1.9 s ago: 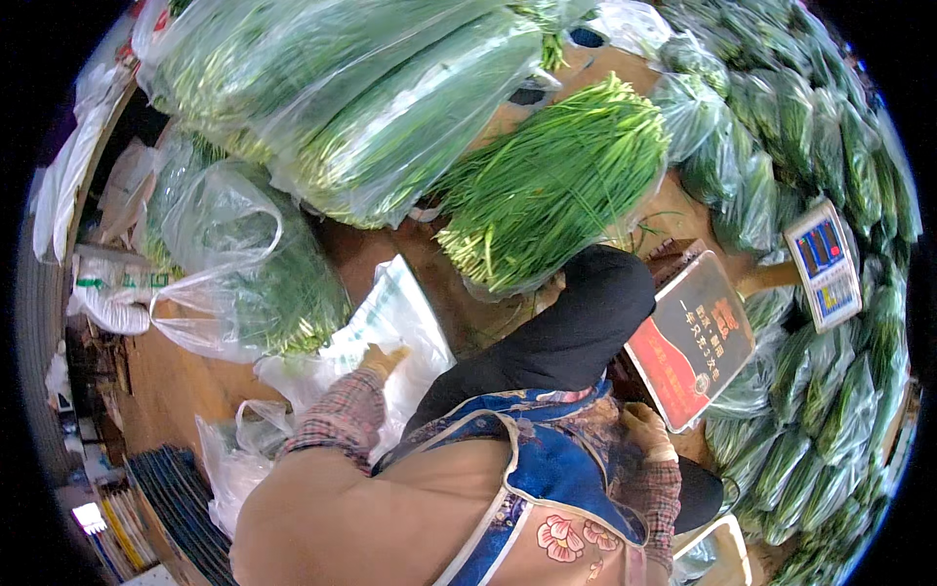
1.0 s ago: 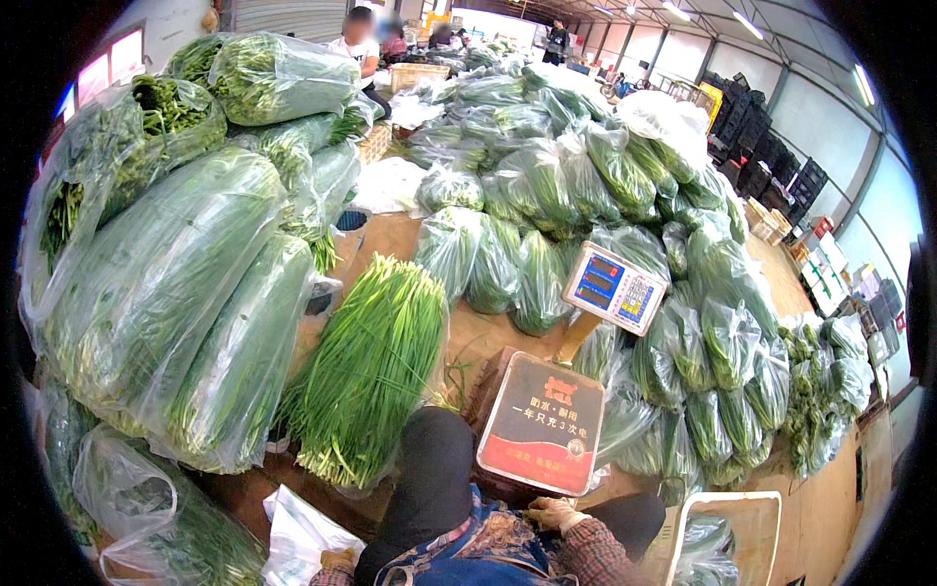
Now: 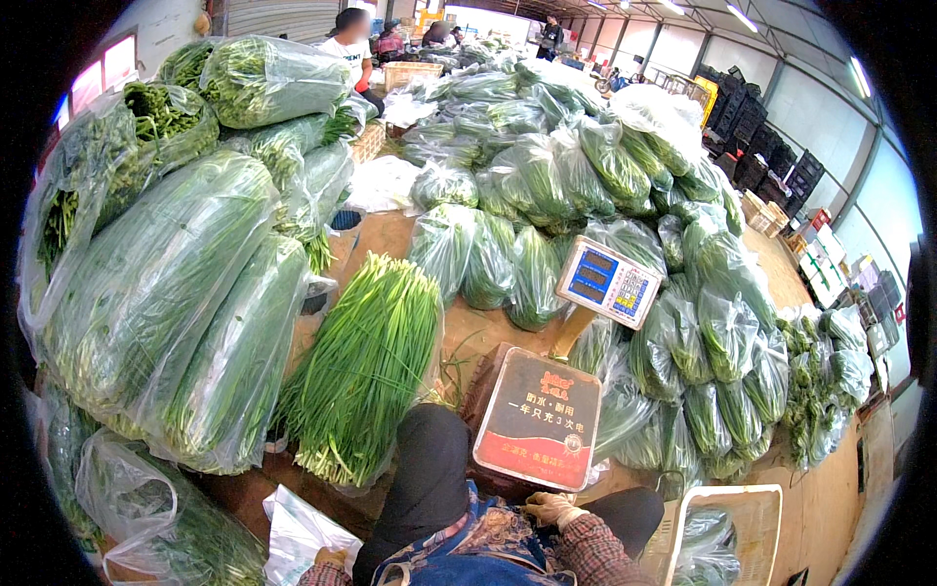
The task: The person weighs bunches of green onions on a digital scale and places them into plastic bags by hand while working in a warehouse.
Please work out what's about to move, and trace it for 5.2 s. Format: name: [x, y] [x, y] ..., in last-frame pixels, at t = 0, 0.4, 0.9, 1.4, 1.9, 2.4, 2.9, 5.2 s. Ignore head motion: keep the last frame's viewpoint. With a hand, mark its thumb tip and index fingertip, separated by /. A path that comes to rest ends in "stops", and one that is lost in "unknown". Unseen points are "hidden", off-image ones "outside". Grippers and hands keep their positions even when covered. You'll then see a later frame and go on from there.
clear plastic bag: hidden hidden hidden hidden [314, 547] [337, 501] [359, 506] [365, 528]
left hand: [348, 553]/[328, 555] [349, 553]/[328, 555] [351, 553]/[330, 554] [348, 553]/[327, 552] [334, 561]/[315, 563] outside [340, 525]/[355, 515] [370, 530]/[383, 520]
right hand: [522, 509]/[528, 504] [521, 510]/[530, 503] [525, 508]/[531, 503] [524, 508]/[530, 504] [534, 479]/[534, 472] [351, 544]/[353, 538] [363, 544]/[368, 546] [395, 539]/[394, 535]

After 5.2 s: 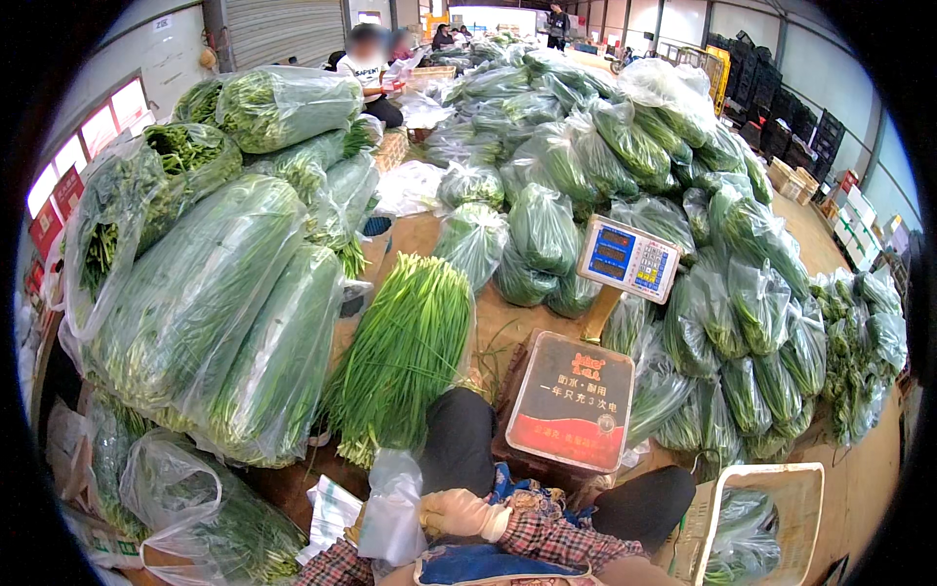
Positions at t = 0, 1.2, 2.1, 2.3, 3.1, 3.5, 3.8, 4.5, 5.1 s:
clear plastic bag: [392, 507] [431, 467] [633, 425] [633, 432] [531, 375] [495, 368] [487, 390] [536, 397] [539, 413]
left hand: [397, 507]/[411, 499] [367, 536]/[361, 537] [555, 484]/[562, 468] [574, 472]/[586, 472] [483, 325]/[496, 311] [453, 379]/[457, 357] [456, 400]/[459, 378] [468, 398]/[465, 387] [534, 434]/[536, 416]
right hand: [421, 517]/[421, 514] [479, 490]/[474, 499] [715, 414]/[698, 389] [716, 423]/[700, 395] [610, 462]/[580, 452] [596, 391]/[555, 377] [593, 397]/[538, 397] [606, 401]/[603, 405] [581, 414]/[577, 419]

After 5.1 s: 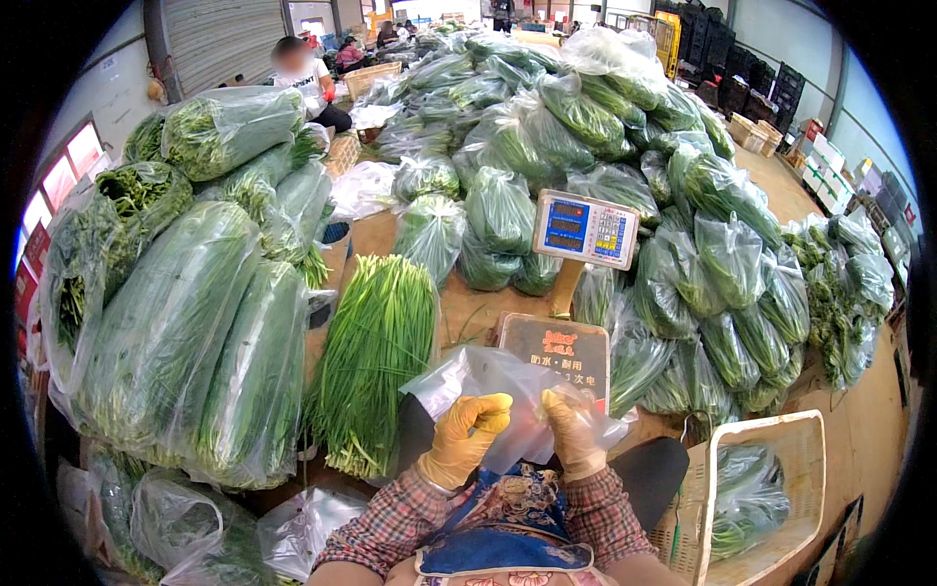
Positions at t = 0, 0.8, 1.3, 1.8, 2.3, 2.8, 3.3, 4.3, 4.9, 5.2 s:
clear plastic bag: [505, 398] [501, 404] [476, 404] [481, 407] [506, 420] [523, 408] [536, 365] [541, 354] [491, 388] [553, 351]
left hand: [503, 421]/[502, 402] [506, 424]/[502, 400] [519, 443]/[511, 407] [515, 440]/[516, 420] [471, 406]/[468, 394] [530, 435]/[530, 409] [386, 360]/[391, 354] [389, 332]/[385, 321] [350, 304]/[376, 303] [395, 291]/[435, 285]
right hand: [549, 395]/[546, 399] [545, 405]/[539, 410] [517, 422]/[513, 424] [516, 425]/[513, 424] [528, 420]/[513, 411] [554, 435]/[552, 405] [663, 391]/[669, 377] [702, 359]/[699, 345] [624, 402]/[615, 386] [714, 347]/[717, 334]

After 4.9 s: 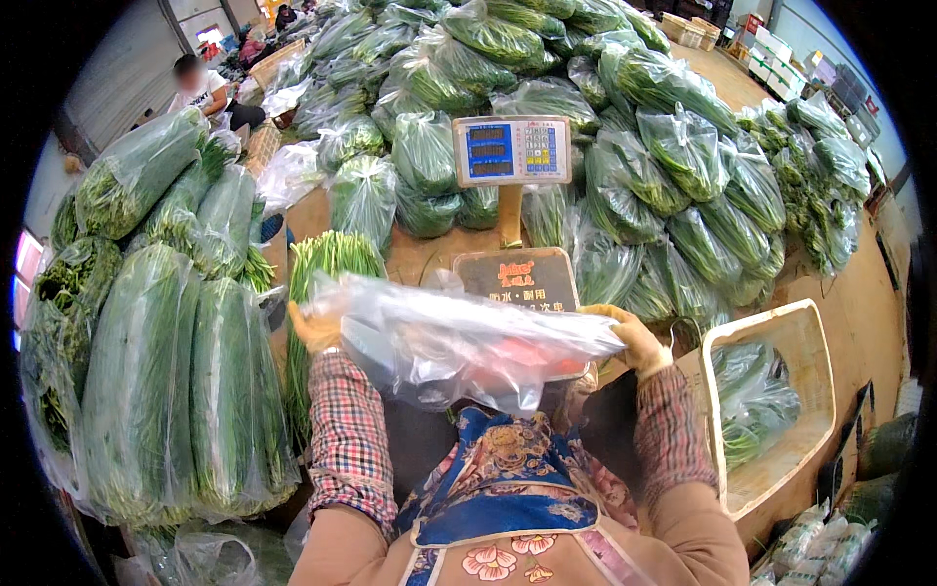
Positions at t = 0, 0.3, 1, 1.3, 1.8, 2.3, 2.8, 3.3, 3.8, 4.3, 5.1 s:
clear plastic bag: [461, 337] [515, 280] [505, 315] [499, 321] [544, 295] [538, 291] [530, 272] stops
bunch of green onions: hidden hidden hidden hidden hidden hidden hidden [324, 282] [322, 281] [325, 281] [315, 264]
left hand: [290, 297]/[318, 286] [322, 272]/[361, 253] [515, 361]/[522, 341] [496, 375]/[518, 357] [505, 370]/[521, 352] [387, 335]/[386, 298] [349, 285]/[350, 283] [303, 284]/[303, 285] [295, 277]/[292, 279] [297, 272]/[291, 272] [357, 300]/[351, 288]
right hand: [600, 326]/[587, 309] [690, 249]/[690, 233] [584, 331]/[594, 296] [560, 316]/[570, 307] [546, 324]/[540, 293] [525, 309]/[513, 288] [463, 302]/[449, 287] [347, 275]/[350, 266] [345, 277]/[352, 271] [361, 286]/[366, 286] [375, 302]/[381, 309]

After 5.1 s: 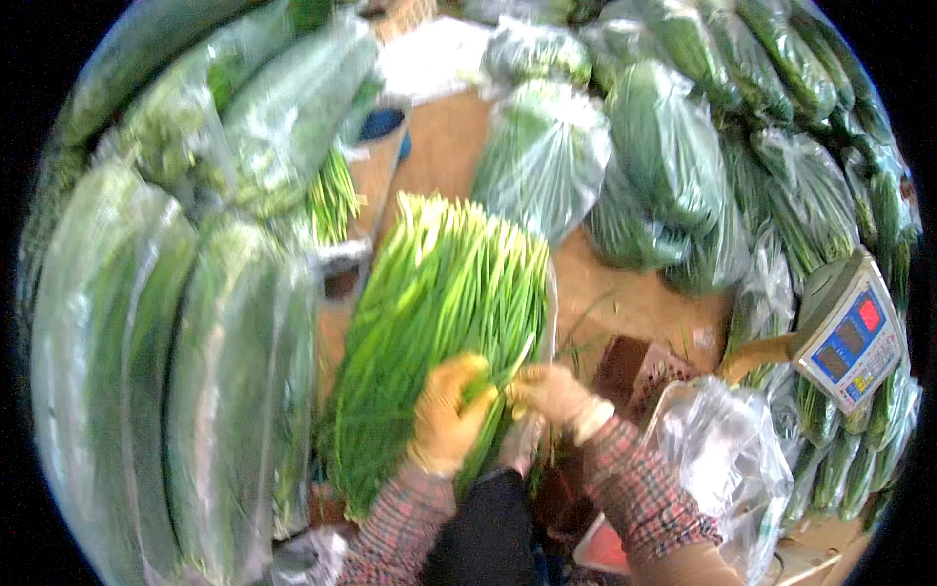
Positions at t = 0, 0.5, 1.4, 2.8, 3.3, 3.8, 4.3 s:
bunch of green onions: [439, 337] [439, 337] [469, 325] [500, 389] [502, 389] [499, 392] [519, 397]
left hand: [483, 388]/[479, 362] [486, 391]/[480, 353] [409, 233]/[413, 239] [546, 317]/[542, 317] [517, 302]/[509, 277] [534, 315]/[527, 303] [557, 340]/[549, 315]
right hand: [507, 387]/[507, 388] [503, 387]/[503, 388] [546, 249]/[530, 264] [620, 288]/[545, 302] [619, 294]/[545, 311] [614, 297]/[541, 315] [634, 304]/[559, 320]

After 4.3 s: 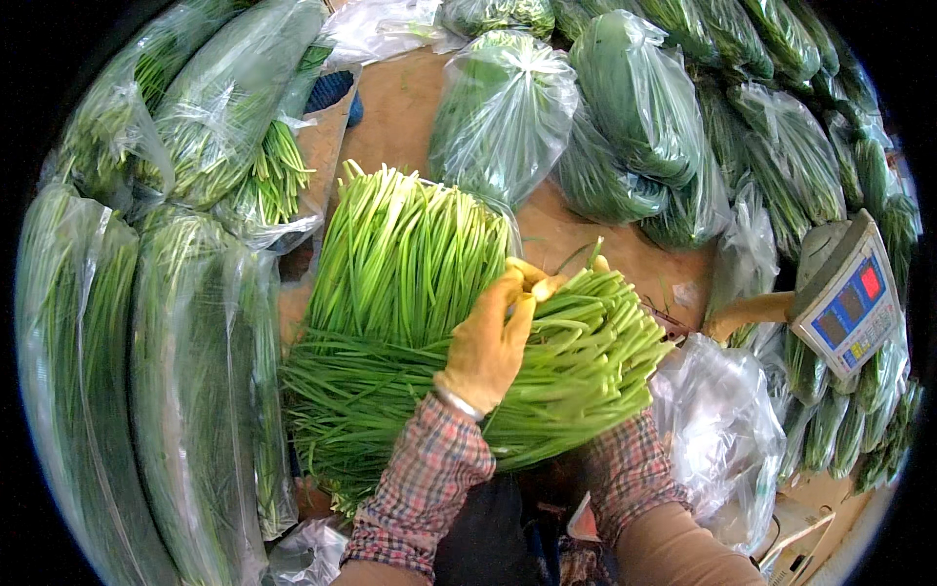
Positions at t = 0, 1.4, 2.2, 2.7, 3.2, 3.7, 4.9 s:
bunch of green onions: [498, 381] [679, 552] [683, 443] [701, 486] [707, 490] [718, 502] [699, 481]
left hand: [536, 306]/[525, 279] outside [676, 501]/[730, 492] [661, 515]/[698, 507] [666, 520]/[708, 517] [683, 525]/[722, 518] [679, 524]/[716, 517]
right hand: [620, 264]/[537, 285] [719, 459]/[669, 437] [750, 470]/[733, 459] [751, 518]/[756, 509] [760, 520]/[762, 512] [757, 540]/[759, 531] [749, 515]/[741, 517]

